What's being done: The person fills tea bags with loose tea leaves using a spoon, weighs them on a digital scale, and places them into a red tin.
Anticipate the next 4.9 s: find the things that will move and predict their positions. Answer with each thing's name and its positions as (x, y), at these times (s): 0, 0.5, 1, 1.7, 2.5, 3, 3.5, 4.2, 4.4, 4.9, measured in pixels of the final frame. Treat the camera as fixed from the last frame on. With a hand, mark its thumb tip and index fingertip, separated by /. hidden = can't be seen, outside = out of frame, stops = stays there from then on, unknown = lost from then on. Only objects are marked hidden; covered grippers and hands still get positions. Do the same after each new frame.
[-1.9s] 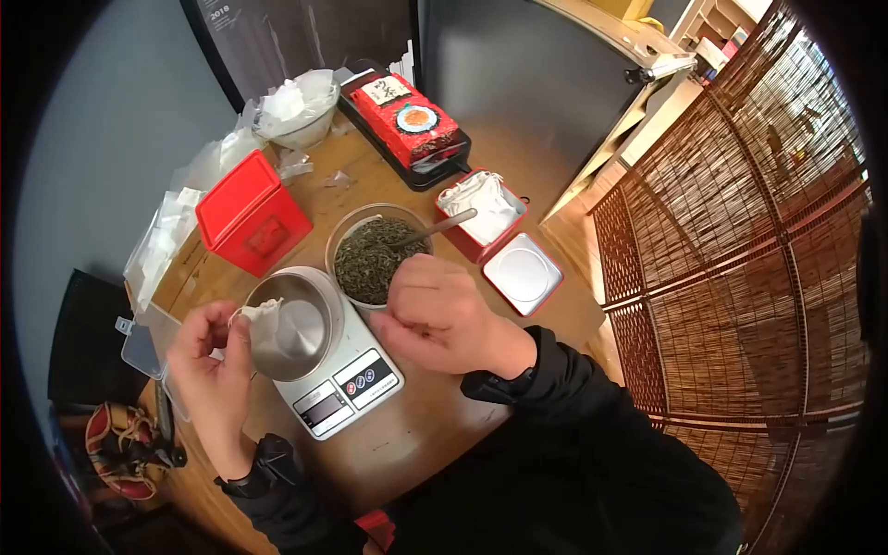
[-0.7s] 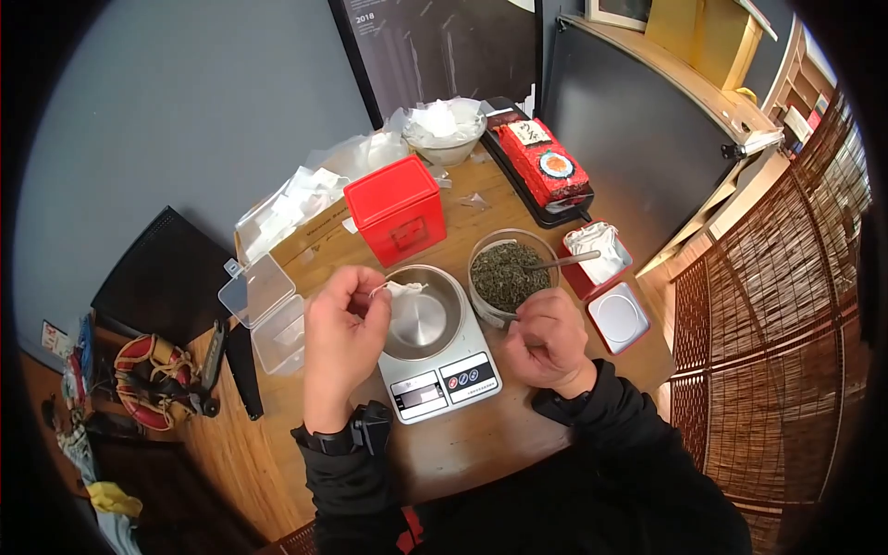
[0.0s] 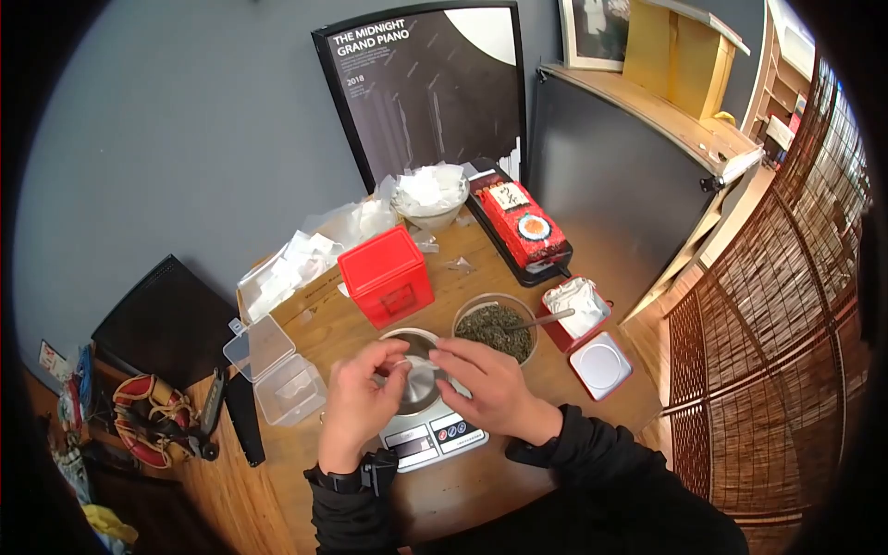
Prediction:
small white drawstring tea bag: (418, 372) (413, 366) (389, 368) (381, 355) (401, 352) (406, 359) (398, 369) (404, 368) (404, 371) (405, 377)
left hand: (401, 363)/(397, 344) (398, 359)/(395, 342) (371, 354)/(365, 339) (365, 352)/(345, 334) (385, 354)/(374, 336) (388, 355)/(386, 336) (382, 359)/(379, 334) (389, 366)/(387, 340) (390, 371)/(390, 342) (389, 374)/(390, 342)
right hand: (444, 380)/(435, 354) (438, 407)/(440, 400) (577, 437)/(559, 450) (519, 379)/(499, 386) (473, 422)/(467, 433) (462, 386)/(458, 373) (428, 374)/(424, 356) (424, 374)/(423, 359) stops

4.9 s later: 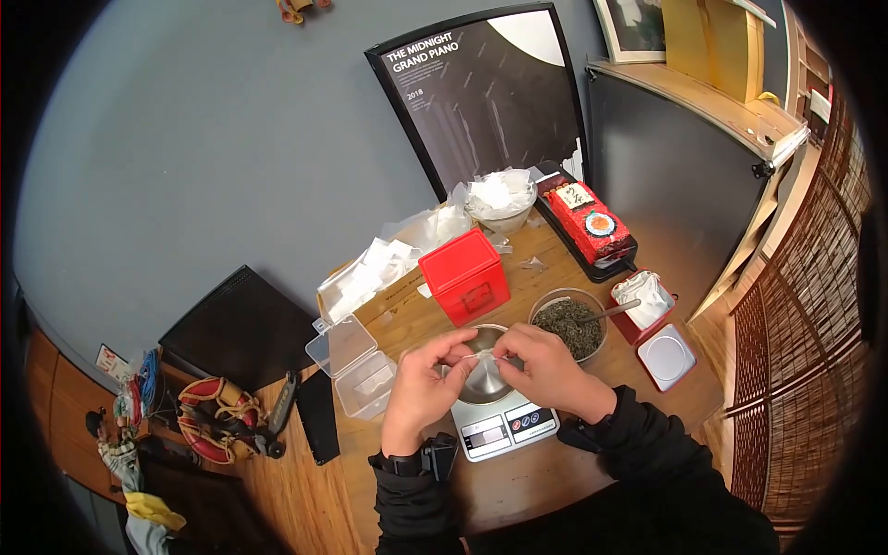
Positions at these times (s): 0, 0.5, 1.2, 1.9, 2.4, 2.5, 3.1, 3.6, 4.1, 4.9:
left hand: (469, 363)/(471, 333) (484, 372)/(490, 358) (478, 375)/(481, 362) (477, 365)/(476, 355) (477, 372)/(486, 361) (477, 373)/(485, 362) (484, 377)/(489, 363) (480, 373)/(491, 362) (470, 362)/(472, 354) (461, 363)/(463, 352)
right hand: (500, 364)/(503, 353) (502, 364)/(503, 356) (504, 362)/(503, 353) (624, 327)/(630, 339) (510, 362)/(504, 350) (508, 361)/(501, 351) (515, 352)/(510, 346) (512, 360)/(505, 348) (608, 335)/(612, 335) (611, 318)/(611, 316)

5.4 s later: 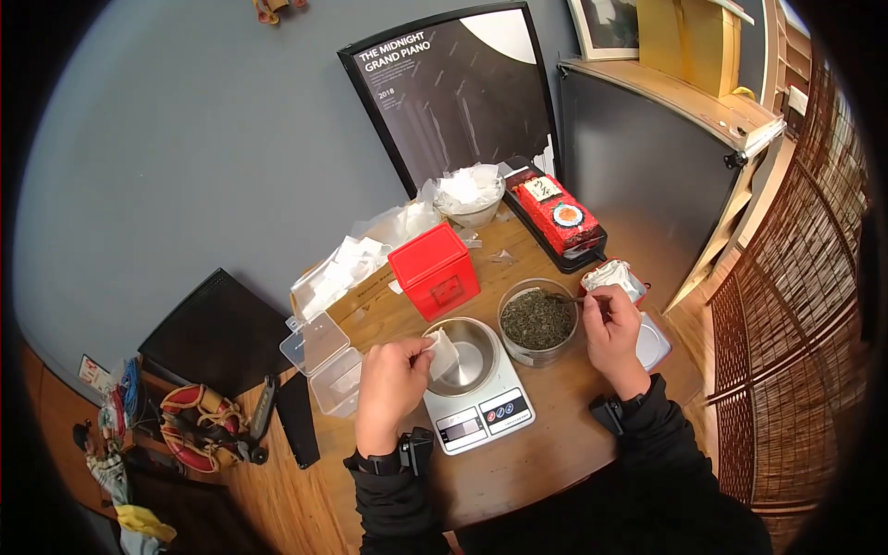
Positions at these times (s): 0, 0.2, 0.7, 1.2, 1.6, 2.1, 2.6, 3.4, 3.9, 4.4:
small white drawstring tea bag: (441, 352) (441, 354) (442, 354) (440, 354) (442, 354) (455, 353) (462, 349) (464, 359) stops
metal spoon: (574, 300) (575, 299) (577, 303) (580, 299) (580, 299) (579, 298) (538, 321) (512, 336) (502, 342) (494, 346)
left hand: (428, 355)/(425, 342) (429, 355)/(429, 344) (429, 356)/(430, 344) (426, 356)/(425, 344) (428, 355)/(427, 344) (441, 357)/(442, 348) (446, 353)/(449, 343) (448, 354)/(446, 335) (447, 355)/(449, 333) (447, 361)/(449, 337)
right hand: (587, 300)/(590, 296) (590, 299)/(592, 294) (591, 297)/(591, 293) (601, 289)/(597, 289) (610, 289)/(605, 288) (613, 288)/(606, 287) (579, 307)/(572, 306) (545, 325)/(539, 320) (522, 337)/(518, 331) (507, 342)/(503, 337)

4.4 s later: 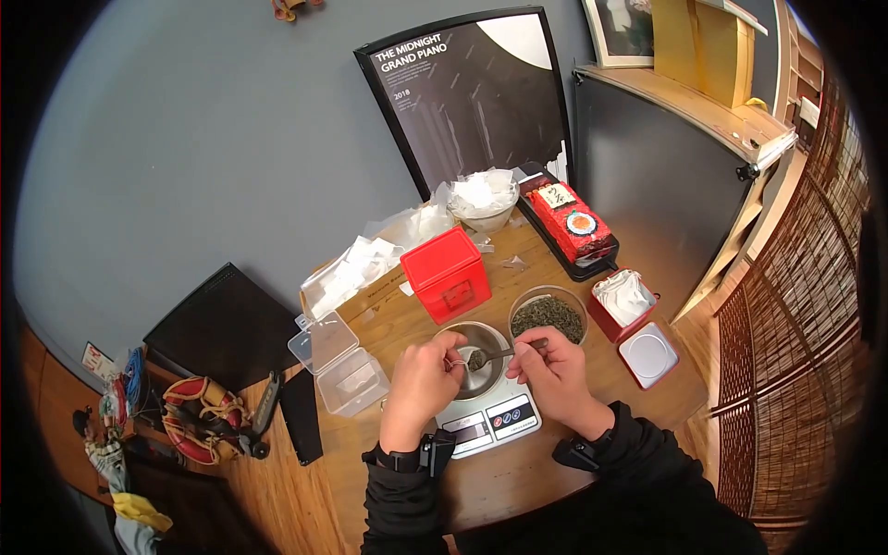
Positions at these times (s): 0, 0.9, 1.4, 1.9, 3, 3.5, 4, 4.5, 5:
metal spoon: (505, 352) (491, 353) (490, 354) (495, 349) (586, 319) (587, 317) (590, 313) (593, 317) (539, 348)
right hand: (518, 348)/(514, 344) (492, 349)/(492, 344) (494, 349)/(492, 345) (505, 355)/(500, 346) (610, 308)/(597, 312) (614, 303)/(597, 309) (632, 298)/(613, 304) (639, 303)/(619, 308) (590, 337)/(572, 340)

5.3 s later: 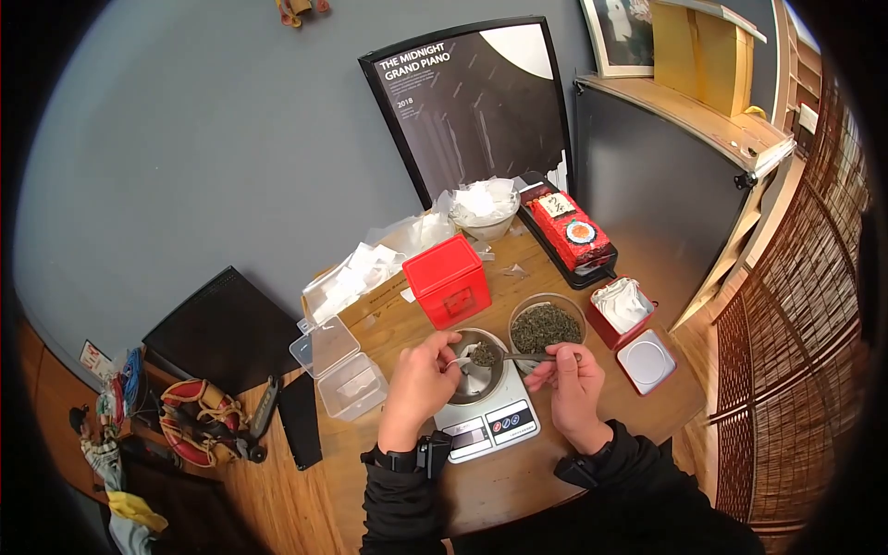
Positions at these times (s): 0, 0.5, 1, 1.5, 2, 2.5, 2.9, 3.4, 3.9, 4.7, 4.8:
small white drawstring tea bag: (470, 361) (471, 364) (472, 367) (468, 368) (468, 368) (465, 368) (451, 351) (454, 351) stops
metal spoon: (523, 357) (522, 356) (516, 360) (496, 362) (489, 363) (486, 361) (574, 328) (577, 328) (587, 323) stops
left hand: (453, 365)/(456, 340) (456, 367)/(462, 343) (457, 368)/(464, 342) (455, 368)/(462, 342) (449, 365)/(456, 338) (443, 361)/(447, 333) (437, 357)/(438, 327) (439, 358)/(442, 330) stops
right hand: (565, 350)/(549, 349) (556, 349)/(542, 349) (543, 351)/(531, 352) (508, 360)/(503, 355) (503, 364)/(499, 358) (503, 369)/(498, 360) (595, 328)/(582, 325) (604, 317)/(588, 323) (631, 310)/(612, 315) (617, 314)/(598, 319) (622, 313)/(602, 318)

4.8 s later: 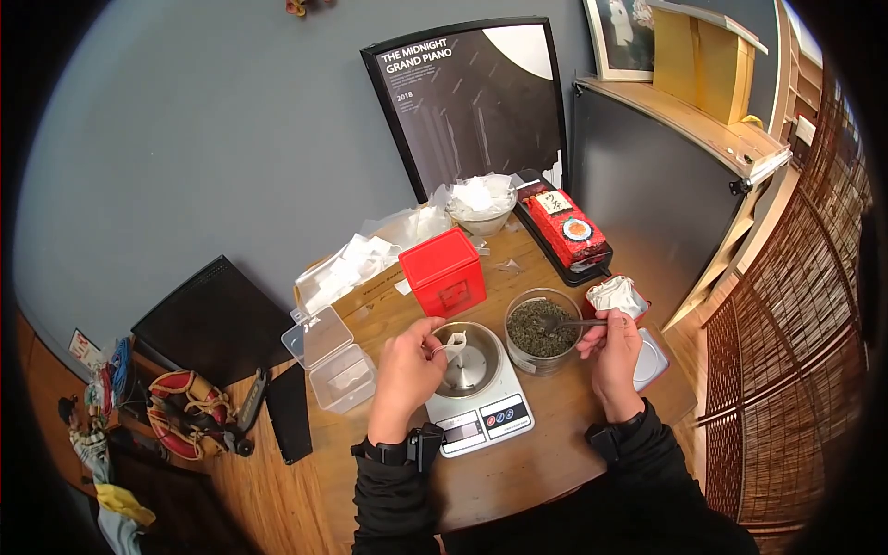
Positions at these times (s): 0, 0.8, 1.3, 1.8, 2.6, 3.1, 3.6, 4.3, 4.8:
small white drawstring tea bag: (455, 345) (460, 348) (463, 356) (466, 360) (461, 355) (454, 348) (451, 356) (453, 350) (458, 352)
metal spoon: (581, 323) (545, 333) (508, 342) (493, 344) (487, 346) (514, 346) (563, 337) (567, 344) (567, 344)
right hand: (617, 309)/(598, 314) (601, 316)/(581, 321) (547, 325)/(531, 330) (502, 340)/(498, 339) (498, 346)/(496, 339) (523, 343)/(517, 335) (582, 342)/(577, 335) (588, 368)/(604, 343) (495, 385)/(499, 366)

